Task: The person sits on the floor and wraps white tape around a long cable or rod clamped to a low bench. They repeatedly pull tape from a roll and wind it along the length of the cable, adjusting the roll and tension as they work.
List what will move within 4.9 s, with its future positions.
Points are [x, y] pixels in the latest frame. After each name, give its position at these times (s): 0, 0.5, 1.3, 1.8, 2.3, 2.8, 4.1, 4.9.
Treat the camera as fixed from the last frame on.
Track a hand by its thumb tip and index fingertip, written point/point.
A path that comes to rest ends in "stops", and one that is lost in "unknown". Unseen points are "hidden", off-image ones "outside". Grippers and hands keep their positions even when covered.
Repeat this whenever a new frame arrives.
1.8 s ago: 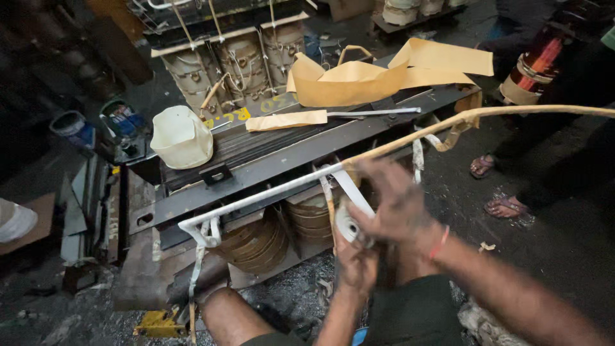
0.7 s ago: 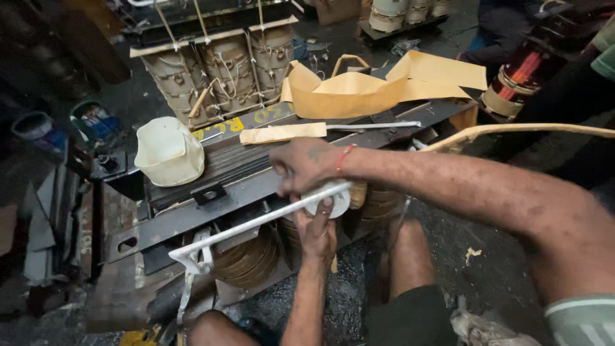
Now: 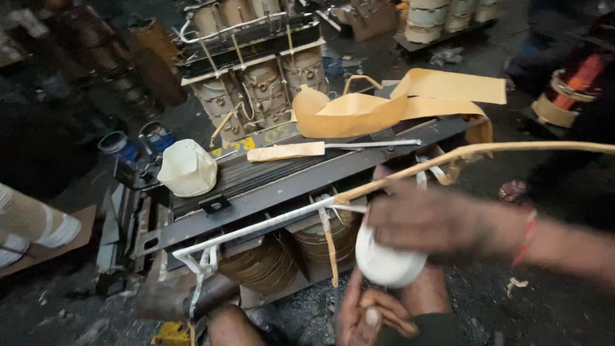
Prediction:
white tape roll: [389, 254] [351, 168] [367, 192] [390, 238] [350, 192] [337, 163] [340, 240] [374, 200]
left hand: [376, 290]/[359, 244] [358, 178]/[337, 158] [362, 174]/[359, 173] [357, 167]/[359, 176] [349, 154]/[369, 155] [328, 177]/[336, 150] [351, 252]/[316, 230] [353, 184]/[360, 189]
right hand: [387, 249]/[378, 231] [363, 174]/[347, 165] [388, 193]/[380, 173] [404, 231]/[378, 221] [367, 181]/[346, 187] [362, 178]/[369, 146] [349, 232]/[357, 191] [359, 177]/[356, 179]

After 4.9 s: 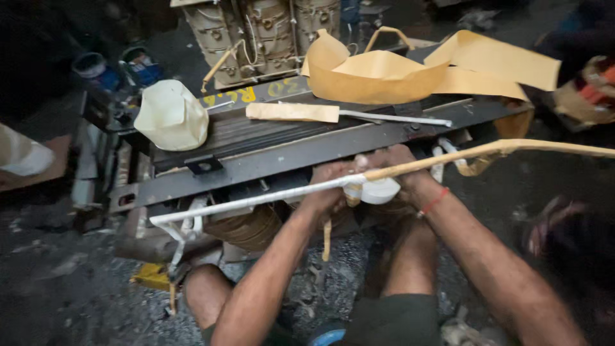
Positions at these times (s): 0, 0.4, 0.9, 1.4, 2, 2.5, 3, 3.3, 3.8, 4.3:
white tape roll: [379, 188] [367, 165] [333, 251] [407, 212] [338, 201] [381, 245] [396, 175] [347, 192] [411, 270] [387, 182]
left hand: [359, 168]/[365, 174] [355, 170]/[357, 159] [343, 257]/[326, 234] [350, 220]/[351, 214] [349, 212]/[337, 194] [396, 267]/[375, 248] [383, 182]/[369, 161] [358, 205]/[339, 183] [380, 289]/[381, 284] [378, 183]/[363, 148]
right hand: [366, 161]/[361, 161] [402, 149]/[379, 147] [362, 223]/[365, 198] [407, 197]/[401, 189] [407, 173]/[396, 174] [387, 243]/[387, 222] [394, 165]/[414, 148] [397, 157]/[402, 156] [406, 256]/[402, 232] [389, 149]/[399, 147]

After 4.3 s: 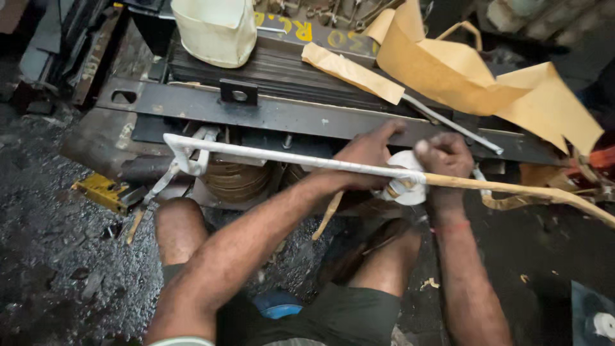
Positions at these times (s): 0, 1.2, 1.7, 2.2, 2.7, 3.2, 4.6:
white tape roll: [407, 178] [399, 175] [324, 215] [416, 212] [378, 154] [347, 162] [422, 278]
left hand: [403, 175]/[398, 133] [401, 166]/[399, 126] [330, 220]/[312, 187] [393, 166]/[380, 148] [384, 159]/[394, 110] [352, 153]/[345, 144] [358, 192]/[377, 192]
right hand: [425, 145]/[434, 147] [410, 145]/[414, 146] [375, 216]/[364, 198] [424, 201]/[417, 184] [400, 141]/[391, 146] [369, 169]/[379, 163] [420, 254]/[420, 227]

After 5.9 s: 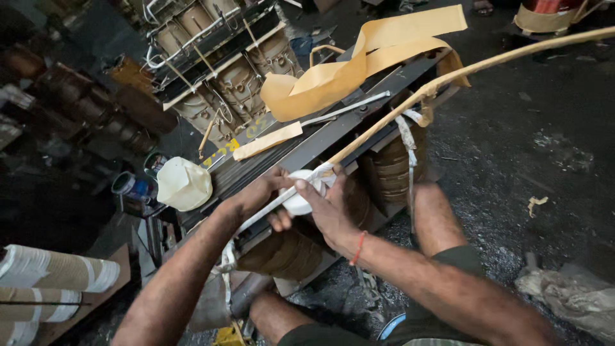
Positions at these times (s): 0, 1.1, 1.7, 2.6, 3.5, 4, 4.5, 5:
white tape roll: [302, 192] [334, 155] [300, 188] [412, 163] [325, 143] [291, 170] [322, 228] [363, 219]
left hand: [293, 179]/[294, 186] [333, 142]/[316, 127] [296, 183]/[297, 177] [321, 171]/[338, 133] [330, 147]/[318, 122] [286, 175]/[296, 188] [294, 174]/[297, 159] [315, 178]/[322, 161]
right hand: [303, 186]/[322, 166] [335, 127]/[333, 132] [303, 187]/[324, 165] [397, 145]/[389, 149] [345, 119]/[338, 124] [303, 185]/[329, 158] [321, 202]/[321, 167] [346, 207]/[338, 180]

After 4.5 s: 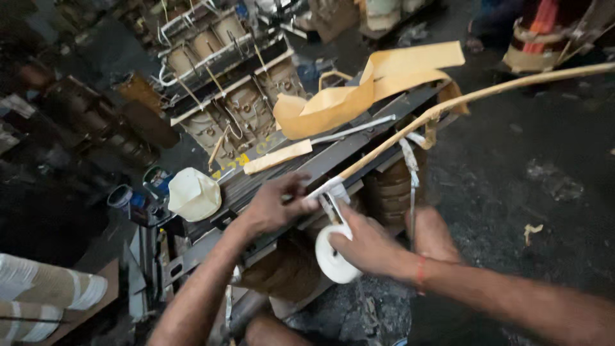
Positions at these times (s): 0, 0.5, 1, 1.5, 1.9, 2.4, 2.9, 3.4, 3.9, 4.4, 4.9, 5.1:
white tape roll: [337, 254] [383, 245] [384, 156] [363, 159] [359, 162] [364, 164] [372, 187] [379, 238] [379, 215] [379, 194] [361, 209] [360, 197]
left hand: [310, 199]/[312, 184] [332, 202]/[340, 186] [346, 182]/[338, 188] [346, 177]/[338, 183] [344, 166]/[346, 151] [367, 160]/[350, 172] [355, 153]/[343, 169] [398, 233]/[359, 216] [336, 125]/[335, 123] [368, 140]/[338, 134] [391, 207]/[363, 179] [335, 128]/[330, 125]
right hand: [337, 227]/[336, 192] [365, 232]/[355, 205] [361, 141]/[365, 146] [343, 152]/[340, 155] [346, 156]/[348, 162] [389, 144]/[386, 139] [377, 185]/[364, 178] [397, 262]/[384, 255] [373, 176]/[358, 178] [386, 191]/[375, 197] [398, 230]/[371, 232] [391, 201]/[367, 197]

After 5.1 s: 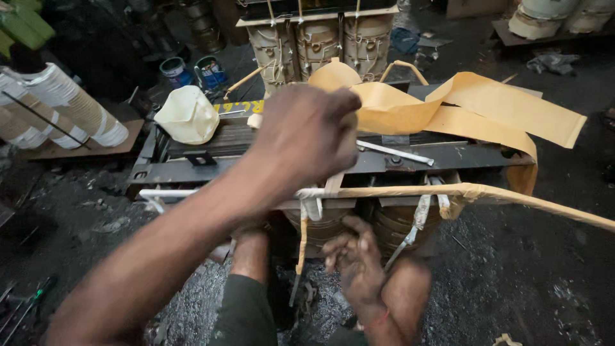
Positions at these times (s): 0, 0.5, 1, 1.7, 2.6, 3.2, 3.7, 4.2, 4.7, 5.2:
white tape roll: [330, 220] [355, 190] [397, 335] [382, 185] [383, 259] [435, 312] [392, 161] [401, 219] [435, 292] [402, 166]
left hand: [343, 136]/[343, 128] [378, 172]/[373, 168] [338, 227]/[337, 231] [369, 189]/[380, 176] [378, 264]/[408, 265] [348, 208]/[373, 197] [377, 210]/[384, 198] [394, 229]/[404, 198] [397, 287]/[413, 248] [382, 168]/[397, 152]
right hand: [361, 243]/[346, 220] [348, 202]/[363, 191] [386, 318]/[398, 285] [349, 175]/[347, 148] [380, 265]/[405, 229] [428, 300]/[434, 255] [375, 133]/[380, 128] [359, 167]/[379, 139] [425, 272]/[432, 238] [369, 147]/[372, 123]

